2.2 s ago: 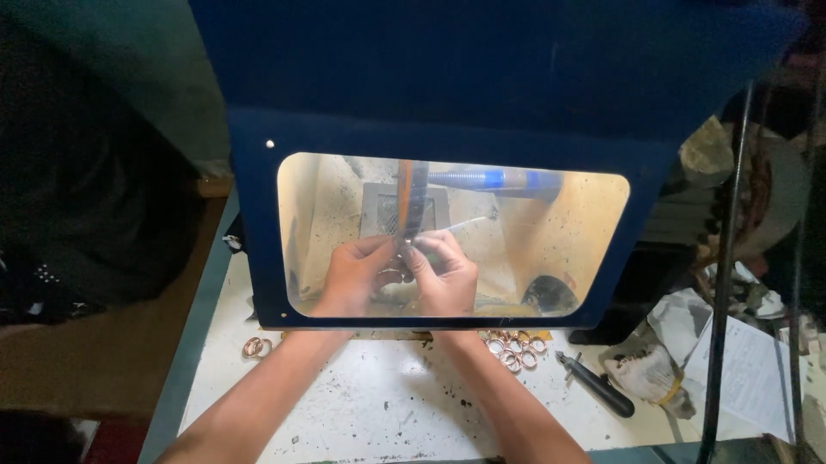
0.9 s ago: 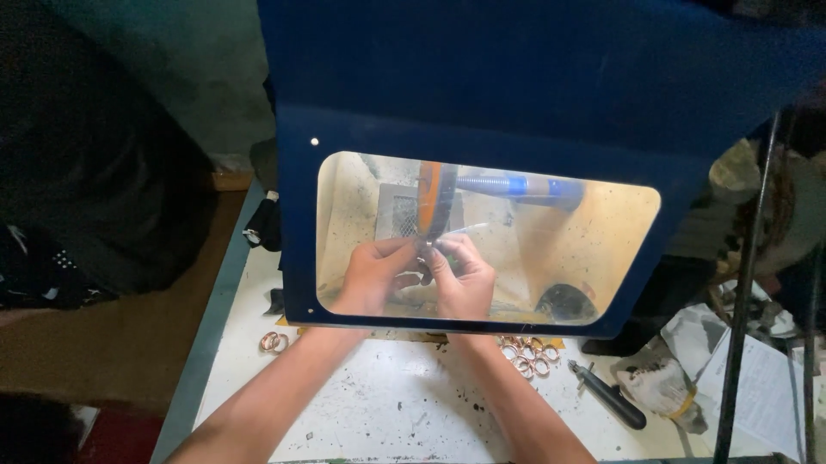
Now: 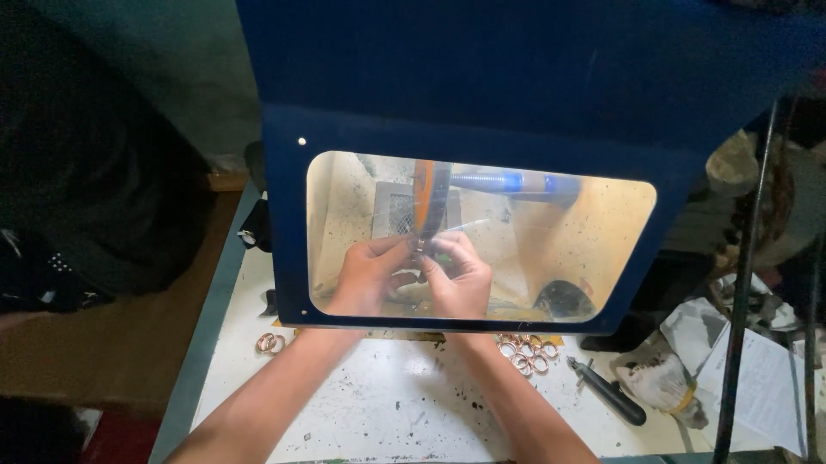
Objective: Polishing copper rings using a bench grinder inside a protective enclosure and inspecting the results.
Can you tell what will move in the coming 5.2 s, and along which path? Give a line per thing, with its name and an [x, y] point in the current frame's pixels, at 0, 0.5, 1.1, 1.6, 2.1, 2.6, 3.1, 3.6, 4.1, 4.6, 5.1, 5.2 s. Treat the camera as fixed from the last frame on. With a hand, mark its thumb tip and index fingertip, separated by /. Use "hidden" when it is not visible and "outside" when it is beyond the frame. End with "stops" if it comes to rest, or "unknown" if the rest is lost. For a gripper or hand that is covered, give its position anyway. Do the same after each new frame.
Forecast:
left hand: [426, 241]/[421, 236] [425, 240]/[420, 237] [426, 238]/[425, 238] [422, 241]/[421, 240] [421, 241]/[421, 240] [419, 260]/[416, 238] [423, 266]/[418, 241] [418, 248]/[418, 237] [425, 245]/[428, 239] [421, 241]/[424, 237] [424, 246]/[427, 237] [418, 250]/[420, 239]
right hand: [410, 251]/[413, 242] [410, 254]/[415, 243] [404, 250]/[409, 243] [412, 245]/[412, 237] [419, 247]/[419, 240] [422, 251]/[421, 244] [421, 251]/[419, 245] [415, 256]/[420, 251] [409, 253]/[415, 245] [405, 254]/[412, 240] [423, 242]/[420, 239] [428, 244]/[425, 241]

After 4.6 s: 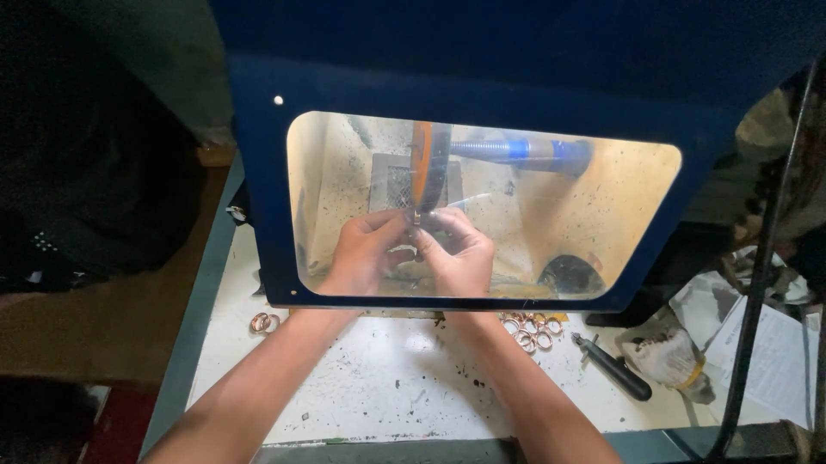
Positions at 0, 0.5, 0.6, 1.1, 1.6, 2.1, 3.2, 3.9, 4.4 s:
copper ring: [416, 219] [421, 218] [422, 219] [416, 221] [406, 225] [422, 219] [478, 392] [468, 407] [452, 339]
left hand: [419, 216]/[423, 212] [422, 221]/[425, 211] [416, 226]/[418, 213] [412, 212]/[424, 208] [406, 230]/[418, 226] [433, 226]/[431, 219] [425, 249]/[425, 240] [422, 243]/[424, 235] [425, 259]/[425, 258]
right hand: [402, 230]/[410, 214] [422, 217]/[418, 214] [427, 219]/[424, 216] [415, 223]/[412, 207] [407, 236]/[407, 221] [421, 219]/[410, 214] [477, 389]/[479, 368] [470, 404]/[485, 378] [451, 339]/[454, 312]

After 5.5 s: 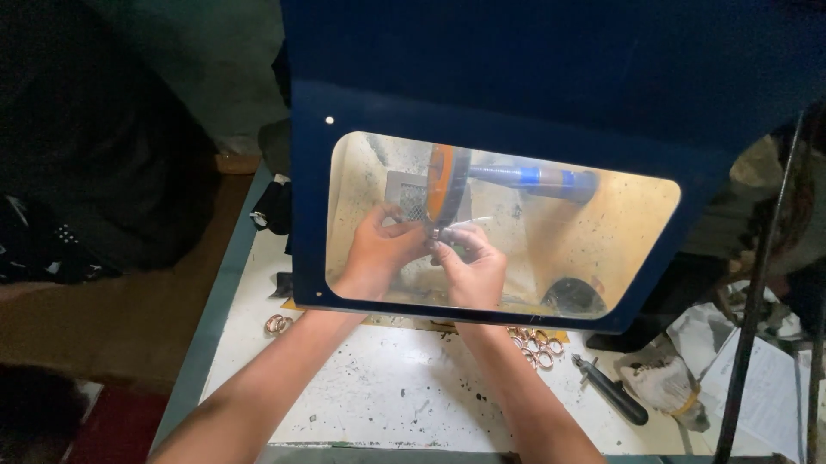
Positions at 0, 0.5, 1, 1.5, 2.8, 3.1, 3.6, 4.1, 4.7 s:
copper ring: [435, 235] [434, 232] [437, 238] [437, 239] [463, 362] [551, 369] [540, 367] hidden hidden
left hand: [432, 228]/[407, 213] [427, 225]/[406, 214] [423, 232]/[404, 226] [428, 230]/[410, 223] [445, 270]/[443, 267] [502, 362]/[510, 343] [467, 350]/[485, 355] [463, 380]/[446, 390] [406, 392]/[447, 369]
right hand: [429, 240]/[436, 230] [423, 238]/[429, 232] [437, 237]/[436, 236] [431, 247]/[438, 235] [456, 370]/[466, 356] [551, 383]/[554, 364] [540, 380]/[545, 363] [545, 385]/[551, 365] [548, 384]/[557, 366]

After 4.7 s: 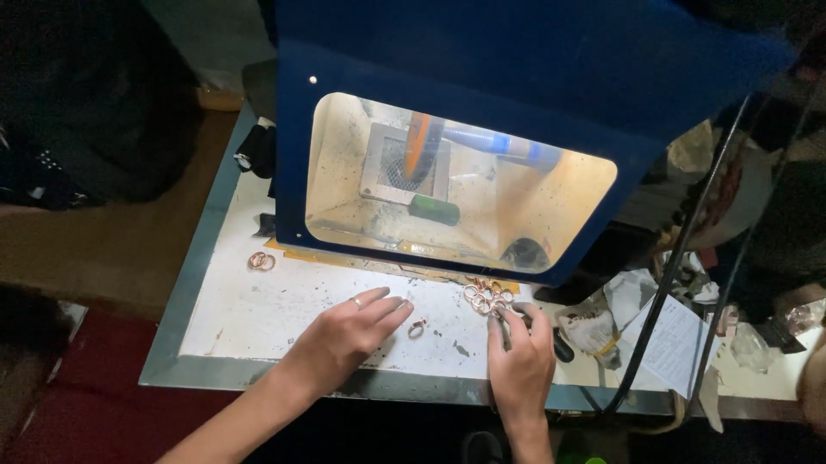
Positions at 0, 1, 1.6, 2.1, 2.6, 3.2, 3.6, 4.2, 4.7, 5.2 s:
copper ring: [257, 260] hidden hidden [399, 191] [404, 187] [408, 193] [405, 192] [409, 193] [408, 193] [404, 187]
left hand: [372, 322]/[408, 305] [302, 295]/[327, 273] [394, 272]/[399, 261] [402, 195]/[400, 178] [405, 178]/[399, 165] [413, 186]/[408, 183] [411, 188]/[405, 184] [412, 191]/[405, 189] [409, 190]/[408, 180] [413, 187]/[404, 176]
right hand: [495, 324]/[504, 310] [446, 316]/[443, 293] [415, 280]/[415, 270] [400, 196]/[404, 189] [401, 190]/[401, 178] [415, 194]/[408, 188] [406, 198]/[405, 185] [414, 197]/[410, 187] [408, 202]/[407, 188] [408, 196]/[410, 185]

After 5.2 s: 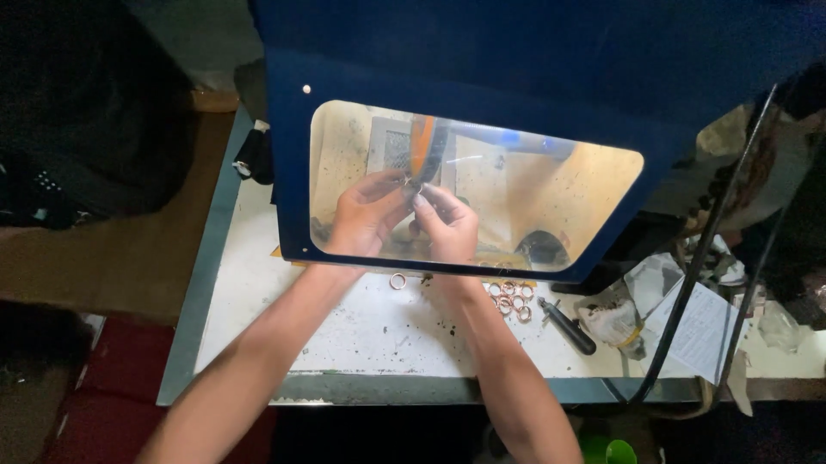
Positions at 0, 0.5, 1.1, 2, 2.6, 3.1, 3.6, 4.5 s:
right hand: [414, 194]/[416, 181] [409, 195]/[408, 180] [413, 192]/[409, 180] [424, 193]/[415, 182] [429, 190]/[419, 181] [426, 192]/[415, 183] [415, 202]/[413, 188] [515, 282]/[504, 254]

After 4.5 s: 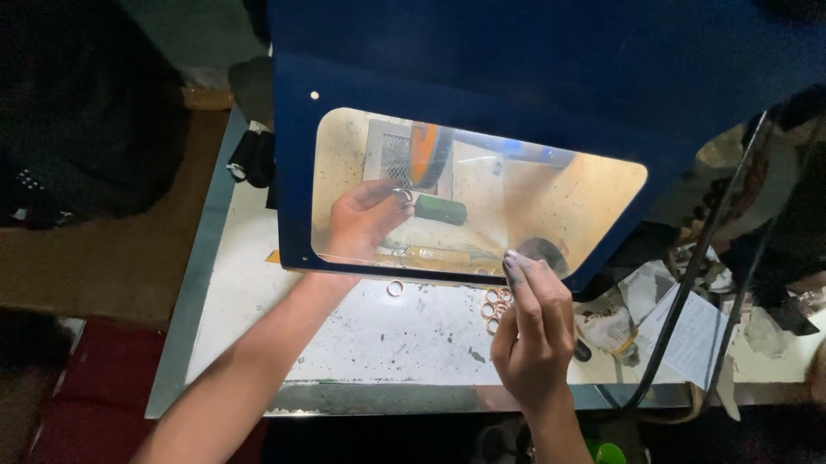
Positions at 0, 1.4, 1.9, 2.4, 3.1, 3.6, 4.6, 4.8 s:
right hand: [519, 294]/[511, 266] [479, 281]/[473, 244] [411, 299]/[399, 248] [455, 334]/[438, 324] [415, 202]/[416, 189] [407, 210]/[412, 194] stops

